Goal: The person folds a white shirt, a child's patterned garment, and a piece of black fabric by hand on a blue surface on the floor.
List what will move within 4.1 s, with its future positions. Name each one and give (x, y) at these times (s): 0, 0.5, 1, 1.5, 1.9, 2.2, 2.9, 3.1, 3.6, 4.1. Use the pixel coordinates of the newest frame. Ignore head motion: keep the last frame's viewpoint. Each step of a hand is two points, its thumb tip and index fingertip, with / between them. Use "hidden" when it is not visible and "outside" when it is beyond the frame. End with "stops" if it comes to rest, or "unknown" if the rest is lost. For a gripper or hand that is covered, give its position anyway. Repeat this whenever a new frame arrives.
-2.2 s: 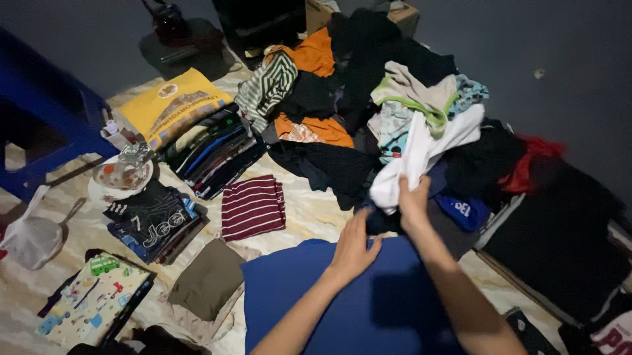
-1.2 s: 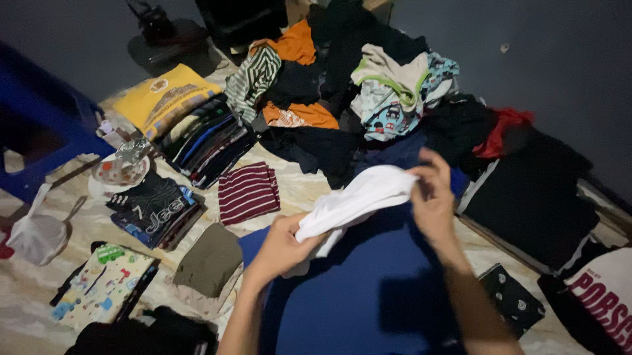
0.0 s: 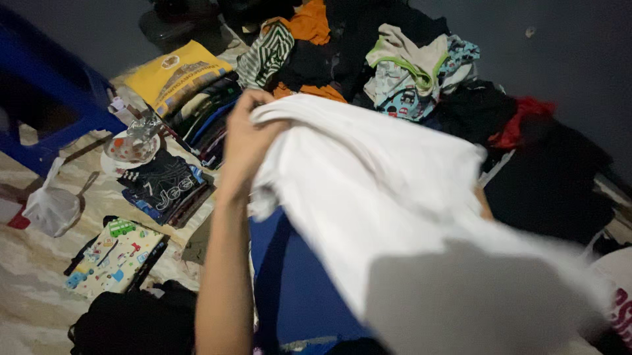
white shirt: (415, 212) (377, 205) (384, 209) (386, 203) (393, 207) (393, 214) (397, 201) (399, 206) (409, 223) (372, 230)
left hand: (286, 127)/(274, 112) (369, 216)/(362, 203) (388, 210)/(389, 200) (394, 191)/(390, 182) (429, 261)/(433, 255) (416, 285)/(426, 277) (419, 263)/(418, 259) (401, 229)/(406, 228) (349, 202)/(361, 200) (347, 206)/(360, 200)
right hand: (391, 227)/(389, 207) (396, 223)/(395, 206) (420, 226)/(415, 215) (409, 226)/(401, 210) (389, 206)/(382, 191) (387, 200)/(382, 184) (403, 201)/(398, 185) (421, 207)/(416, 191) (447, 205)/(441, 188) (408, 219)/(398, 207)

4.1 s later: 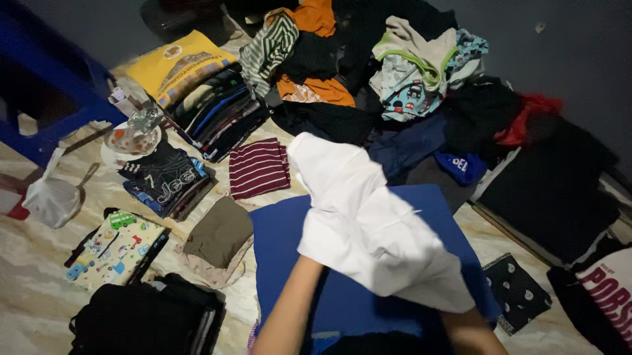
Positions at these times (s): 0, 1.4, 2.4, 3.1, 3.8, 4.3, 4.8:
white shirt: (373, 225) (381, 187) (365, 220) (363, 219) (363, 221) (362, 228) (363, 176)
left hand: (348, 200)/(361, 194) (242, 191)/(250, 173) (308, 238)/(305, 228) (301, 222)/(303, 217) (282, 229)/(278, 225) (284, 239)/(281, 233) (267, 161)/(255, 158)
right hand: (409, 213)/(399, 201) (568, 163)/(546, 166) (430, 241)/(434, 235) (432, 232)/(435, 226) (439, 245)/(432, 226) (441, 267)/(434, 250) (466, 154)/(468, 150)

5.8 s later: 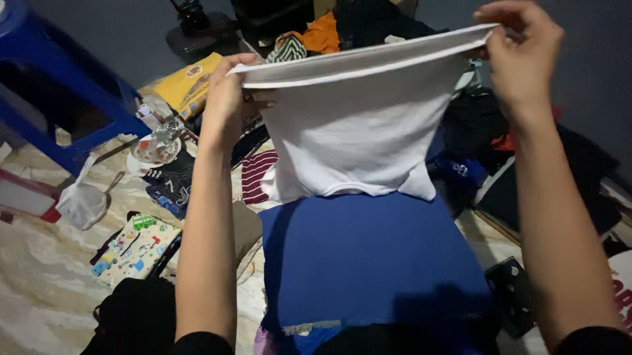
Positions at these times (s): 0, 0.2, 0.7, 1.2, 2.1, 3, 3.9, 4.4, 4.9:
white shirt: (355, 118) (347, 105) (366, 233) (358, 201) (377, 109) (360, 235) (366, 236) (364, 246) (368, 246)
left hand: (240, 73)/(252, 56) (232, 79)/(237, 56) (342, 283)/(342, 269) (337, 216)/(330, 199) (243, 48)/(243, 46) (272, 238)/(276, 241) (270, 240)/(276, 246) (269, 252)/(273, 254) (272, 240)/(274, 239)
right hand: (496, 24)/(484, 10) (494, 17)/outside (449, 214)/(446, 206) (374, 200)/(361, 184) (511, 61)/(506, 65) (460, 237)/(455, 242) (473, 244)/(477, 254) (447, 239)/(460, 223) (311, 254)/(314, 248)

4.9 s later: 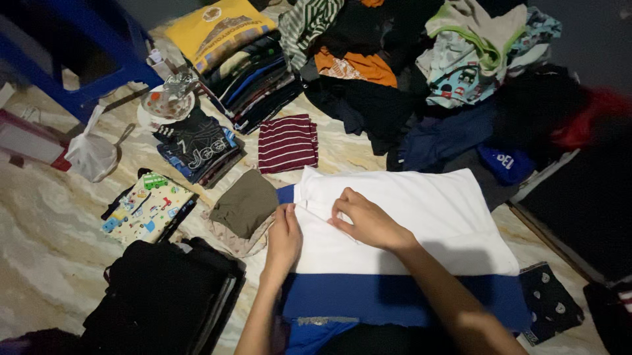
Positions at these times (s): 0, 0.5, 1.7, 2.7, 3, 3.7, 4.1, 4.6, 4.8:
left hand: (290, 206)/(292, 205) (290, 209)/(291, 209) (301, 211)/(294, 225) (342, 207)/(320, 181) (369, 204)/(362, 181) (323, 166)/(309, 168) (302, 157)/(299, 154) (317, 148)/(306, 140) (306, 143)/(300, 125)
right hand: (332, 225)/(335, 219) (348, 206)/(350, 205) (495, 244)/(503, 247) (441, 215)/(466, 192) (402, 211)/(408, 184) (457, 166)/(467, 168) (475, 163)/(482, 172) (465, 170)/(471, 164) (485, 173)/(487, 165)

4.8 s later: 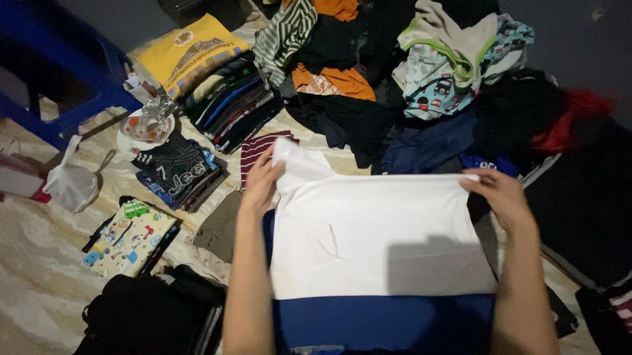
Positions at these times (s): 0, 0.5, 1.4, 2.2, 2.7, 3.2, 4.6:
white shirt: (375, 233) (375, 247) (374, 249) (373, 248) (374, 247) (374, 246) (356, 247)
left hand: (284, 169)/(278, 150) (267, 250)/(275, 244) (274, 206)/(268, 207) (325, 225)/(312, 201) (314, 224)/(302, 201) (314, 224)/(302, 202) (306, 222)/(328, 216)
right hand: (463, 187)/(465, 177) (483, 233)/(479, 225) (462, 220)/(474, 219) (392, 231)/(401, 205) (476, 241)/(473, 235) (489, 236)/(489, 236) (397, 215)/(414, 202)

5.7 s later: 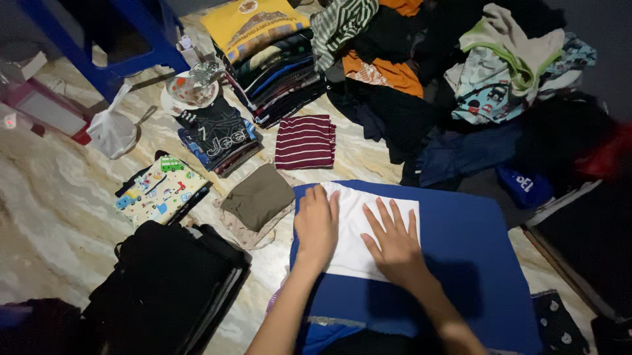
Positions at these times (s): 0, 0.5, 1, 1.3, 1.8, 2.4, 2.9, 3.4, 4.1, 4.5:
white shirt: (363, 233) (365, 233) (363, 235) (363, 235) (370, 234) (355, 218) (352, 231) (293, 220) (139, 181) (150, 191)
left hand: (335, 193)/(324, 194) (322, 197)/(312, 204) (343, 217)/(334, 198) (375, 226)/(364, 199) (372, 227)/(353, 202) (300, 195)/(337, 186) (313, 214)/(332, 209) (274, 228)/(247, 200) (124, 204)/(101, 197) (133, 209)/(102, 207)
right hand: (364, 238)/(366, 207) (364, 238)/(366, 208) (367, 239)/(368, 209) (381, 233)/(395, 207) (403, 221)/(398, 222) (365, 273)/(331, 264) (394, 224)/(396, 220) (312, 208)/(309, 196) (175, 175)/(170, 158) (184, 182)/(178, 165)

